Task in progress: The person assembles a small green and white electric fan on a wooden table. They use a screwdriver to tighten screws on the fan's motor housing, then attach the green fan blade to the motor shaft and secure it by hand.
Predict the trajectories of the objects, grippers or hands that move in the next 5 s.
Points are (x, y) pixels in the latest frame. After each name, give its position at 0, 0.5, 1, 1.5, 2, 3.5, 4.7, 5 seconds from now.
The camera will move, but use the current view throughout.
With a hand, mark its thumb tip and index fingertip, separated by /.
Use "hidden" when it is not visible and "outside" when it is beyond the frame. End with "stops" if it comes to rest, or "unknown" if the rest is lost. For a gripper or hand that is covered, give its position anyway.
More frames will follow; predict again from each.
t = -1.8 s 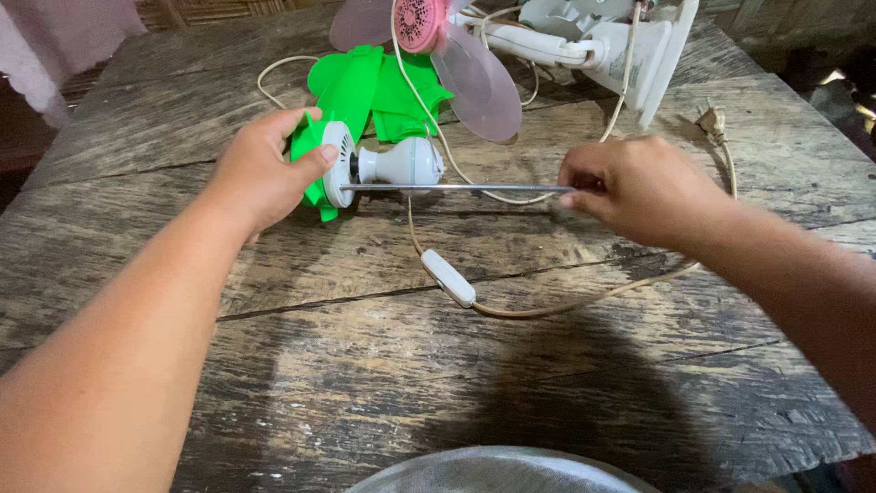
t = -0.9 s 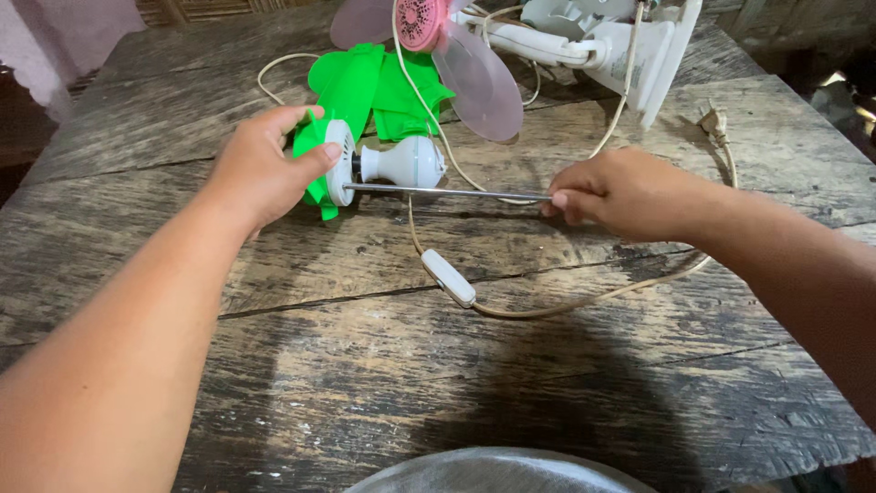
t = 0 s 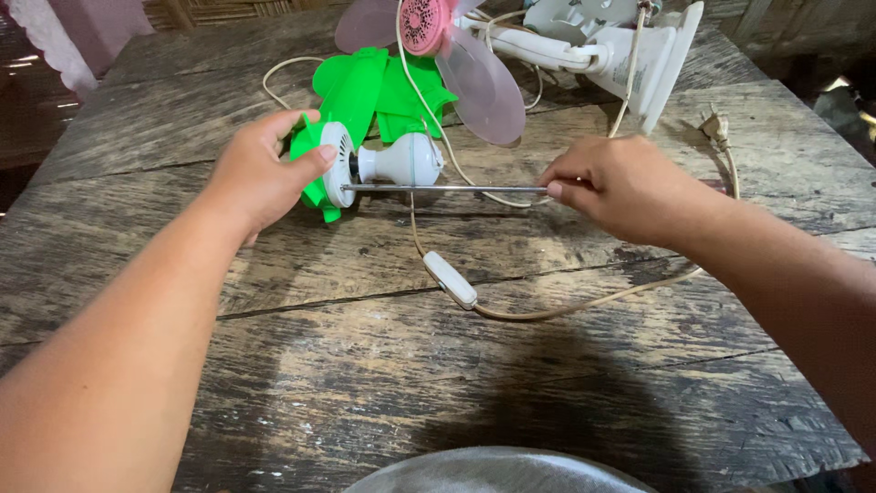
green and white fan motor with cord: (352, 164) (310, 160) (302, 165) (319, 163) (332, 163) (349, 167) stops
long red-handled screwdriver: (537, 189) (546, 171) (520, 191) (520, 192) (523, 191) stops
left hand: (333, 153)/(317, 116) (267, 164)/(267, 129) (253, 183)/(246, 145) (280, 165)/(268, 134) (296, 162)/(283, 129) (321, 158)/(305, 120) stops
right hand: (541, 193)/(542, 191) (557, 177)/(567, 173) (529, 198)/(533, 188) (529, 200)/(538, 193) (529, 196)/(535, 186) (529, 196)/(550, 208) (517, 208)/(537, 197) (501, 201)/(512, 197)

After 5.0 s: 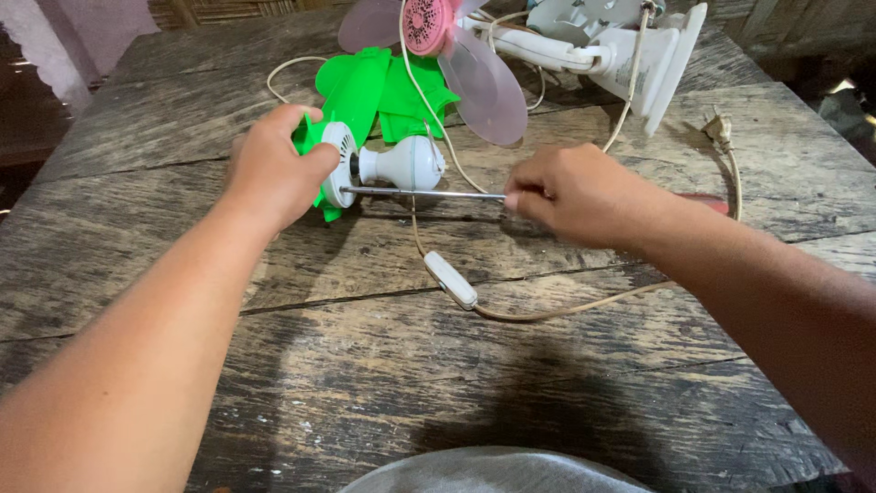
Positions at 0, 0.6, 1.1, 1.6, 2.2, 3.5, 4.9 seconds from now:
green and white fan motor with cord: (355, 164) (356, 166) (357, 167) (358, 166) (320, 160) (382, 174) (329, 160)
long red-handled screwdriver: (531, 197) (540, 195) (540, 194) (544, 193) (554, 207) (542, 186) (524, 184)
left hand: (331, 153)/(314, 116) (332, 154)/(315, 115) (334, 155)/(317, 117) (333, 157)/(316, 119) (275, 164)/(275, 135) (375, 174)/(355, 115) (329, 219)/(274, 143)
right hand: (504, 202)/(515, 199) (507, 207)/(531, 187) (509, 202)/(505, 192) (518, 197)/(514, 186) (526, 210)/(525, 199) (544, 195)/(543, 187) (520, 186)/(509, 178)

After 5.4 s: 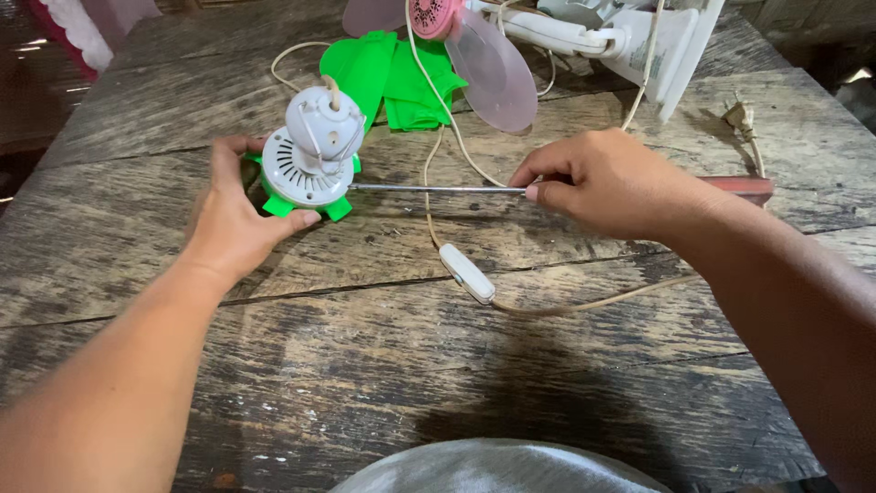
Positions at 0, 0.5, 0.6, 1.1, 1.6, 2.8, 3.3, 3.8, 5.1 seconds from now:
green and white fan motor with cord: (312, 153) (313, 153) (316, 154) (360, 141) (375, 165) (370, 152) (371, 153) (361, 159) (355, 157)
long red-handled screwdriver: (554, 190) (559, 193) (554, 195) (575, 184) (566, 190) (539, 168) (525, 175) (541, 151) (553, 163)
left hand: (312, 218)/(254, 149) (315, 215)/(252, 146) (318, 214)/(258, 146) (342, 197)/(303, 108) (346, 190)/(337, 93) (361, 149)/(325, 98) (365, 191)/(336, 92) (356, 180)/(323, 111) (331, 213)/(320, 104)
right hand: (527, 193)/(521, 186) (527, 197)/(516, 188) (515, 199)/(505, 190) (536, 182)/(527, 177) (552, 200)/(546, 195) (508, 174)/(511, 178) (492, 176)/(511, 210) (494, 153)/(512, 161) (603, 197)/(598, 172)

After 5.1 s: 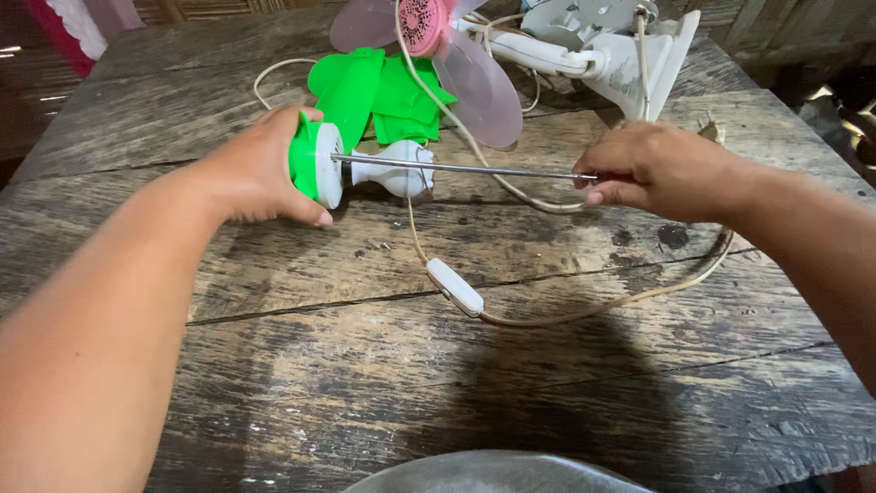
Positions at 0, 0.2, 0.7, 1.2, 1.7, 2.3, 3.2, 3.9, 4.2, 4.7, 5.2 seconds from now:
right hand: (591, 207)/(585, 182) (590, 196)/(588, 180) (571, 205)/(586, 193) (592, 206)/(592, 208) (596, 178)/(590, 161) (582, 194)/(580, 178) (578, 181)/(587, 180) (583, 190)/(614, 158) (594, 171)/(584, 163) (580, 200)/(597, 161) (587, 198)/(602, 181)

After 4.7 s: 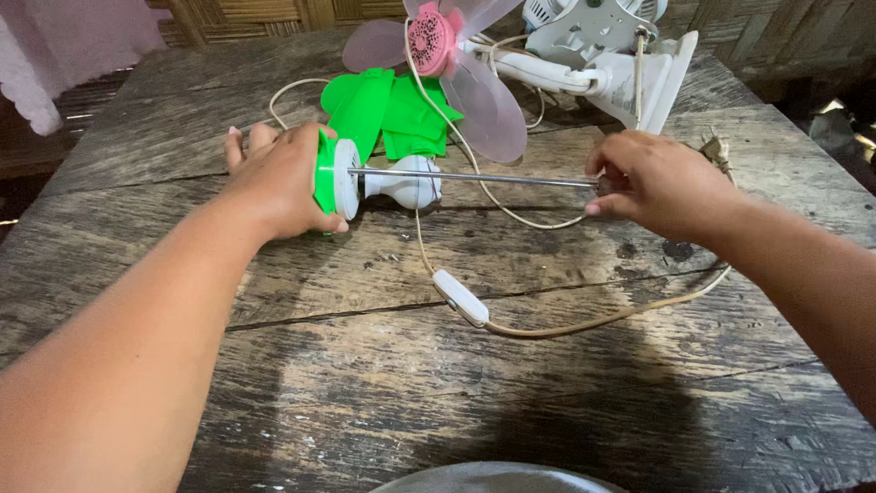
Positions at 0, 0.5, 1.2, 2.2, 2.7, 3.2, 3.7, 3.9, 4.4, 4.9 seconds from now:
green and white fan motor with cord: (361, 181) (363, 181) (353, 174) (392, 181) (390, 181) (385, 176) (363, 170) stops
long red-handled screwdriver: (547, 181) (548, 184) (562, 215) (533, 218) (533, 218) (533, 218) (541, 221) (553, 219) (540, 199) (537, 192)
left hand: (346, 236)/(324, 132) (347, 235)/(326, 133) (341, 233)/(311, 140) (378, 236)/(356, 139) (379, 241)/(354, 146) (375, 236)/(342, 140) (354, 224)/(321, 130) (350, 221)/(316, 127) (347, 221)/(321, 127) (348, 222)/(324, 127)
right hand: (584, 214)/(602, 176) (592, 212)/(606, 195) (608, 227)/(615, 220) (436, 209)/(439, 140) (439, 201)/(443, 144) (439, 198)/(436, 126) (585, 236)/(588, 216) (599, 236)/(607, 210) (605, 217)/(613, 215) (599, 206)/(602, 202)

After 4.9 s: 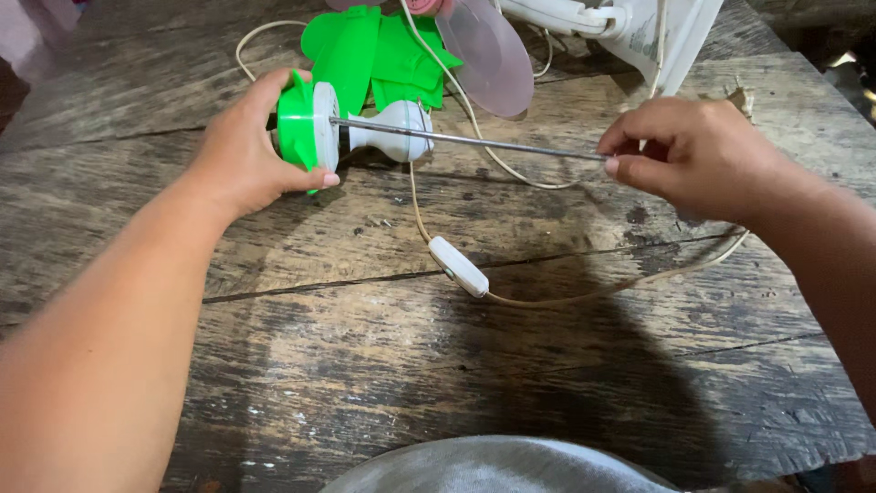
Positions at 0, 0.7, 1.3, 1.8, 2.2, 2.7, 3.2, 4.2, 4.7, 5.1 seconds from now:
long red-handled screwdriver: (542, 151) (538, 143) (532, 132) (536, 115) (532, 135) (530, 120) (528, 128) (523, 128) (516, 120) (512, 131)
right hand: (609, 167)/(612, 163) (588, 154)/(587, 151) (581, 142)/(585, 148) (579, 117)/(593, 114) (570, 136)/(578, 160) (567, 127)/(573, 139) (565, 134)/(575, 148) (544, 135)/(563, 151) (533, 128)/(539, 134) (534, 135)/(543, 134)

